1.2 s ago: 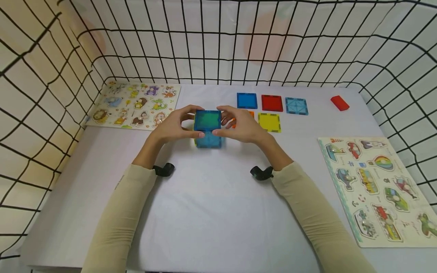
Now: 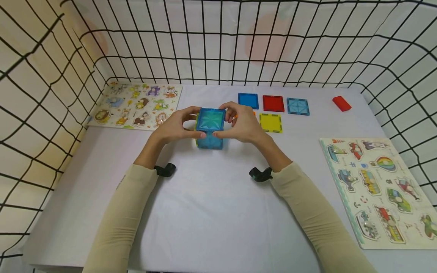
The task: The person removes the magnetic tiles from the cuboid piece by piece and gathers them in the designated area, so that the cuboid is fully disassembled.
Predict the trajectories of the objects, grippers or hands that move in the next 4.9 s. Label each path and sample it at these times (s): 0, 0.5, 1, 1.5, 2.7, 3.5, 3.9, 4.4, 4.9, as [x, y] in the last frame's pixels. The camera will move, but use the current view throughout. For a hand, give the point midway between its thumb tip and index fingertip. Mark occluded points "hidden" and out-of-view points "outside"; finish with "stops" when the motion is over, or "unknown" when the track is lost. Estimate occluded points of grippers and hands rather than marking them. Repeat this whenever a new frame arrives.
dark blue square magnetic tile: [211, 120] [219, 119] [243, 119] [281, 115] [301, 127] stops
right hand: [220, 121] [228, 120] [251, 120] [287, 116] [308, 128] [265, 119] [236, 128] [226, 130] [221, 133]

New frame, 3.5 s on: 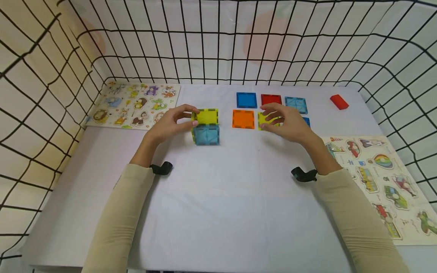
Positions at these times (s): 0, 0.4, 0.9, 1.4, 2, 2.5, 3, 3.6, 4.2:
light blue patterned magnetic tile: [207, 136] [207, 135] [206, 135] [206, 135] [206, 136] [207, 137] [210, 136] [221, 136] [239, 135]
right hand: [264, 118] [235, 127] [225, 130] [219, 132] [212, 132] [213, 135] [219, 137] [230, 133] [246, 129]

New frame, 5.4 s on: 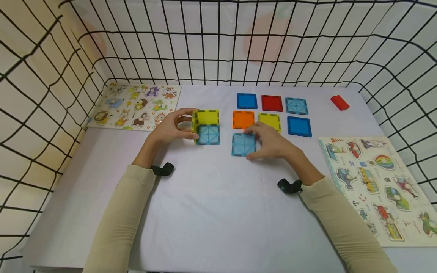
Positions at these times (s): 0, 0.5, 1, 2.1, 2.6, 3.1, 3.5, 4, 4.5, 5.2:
yellow square magnetic tile: [208, 117] [208, 117] [208, 118] [209, 121] [209, 122] [209, 121] [210, 121] [214, 117] [227, 118] [256, 127]
right hand: [248, 145] [246, 144] [246, 134] [225, 118] [219, 118] [215, 118] [217, 118] [224, 114] [238, 115] [266, 121]

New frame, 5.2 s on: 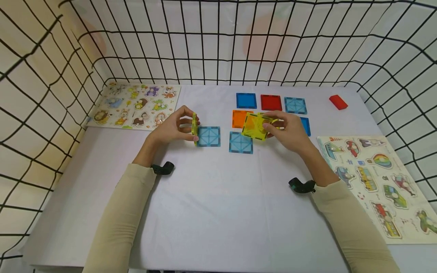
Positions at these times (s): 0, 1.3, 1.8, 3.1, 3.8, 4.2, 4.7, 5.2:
yellow square magnetic tile: [255, 126] [269, 142] [270, 145] stops
right hand: [265, 121] [274, 143] [274, 144] [223, 131] [213, 134] [210, 136] [208, 138] [211, 132]

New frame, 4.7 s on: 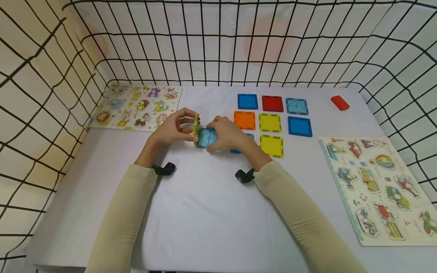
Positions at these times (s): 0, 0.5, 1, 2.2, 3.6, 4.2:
light blue patterned magnetic tile: [208, 138] [212, 132] [236, 131] [299, 142] [302, 149] [302, 149]
yellow square magnetic tile: [196, 129] [196, 128] [197, 129] [197, 129] [209, 127] [236, 157]
left hand: [201, 128] [201, 127] [201, 129] [201, 131] [216, 130] [245, 158]
right hand: [209, 138] [212, 133] [237, 132] [298, 144] [299, 150] [299, 150]

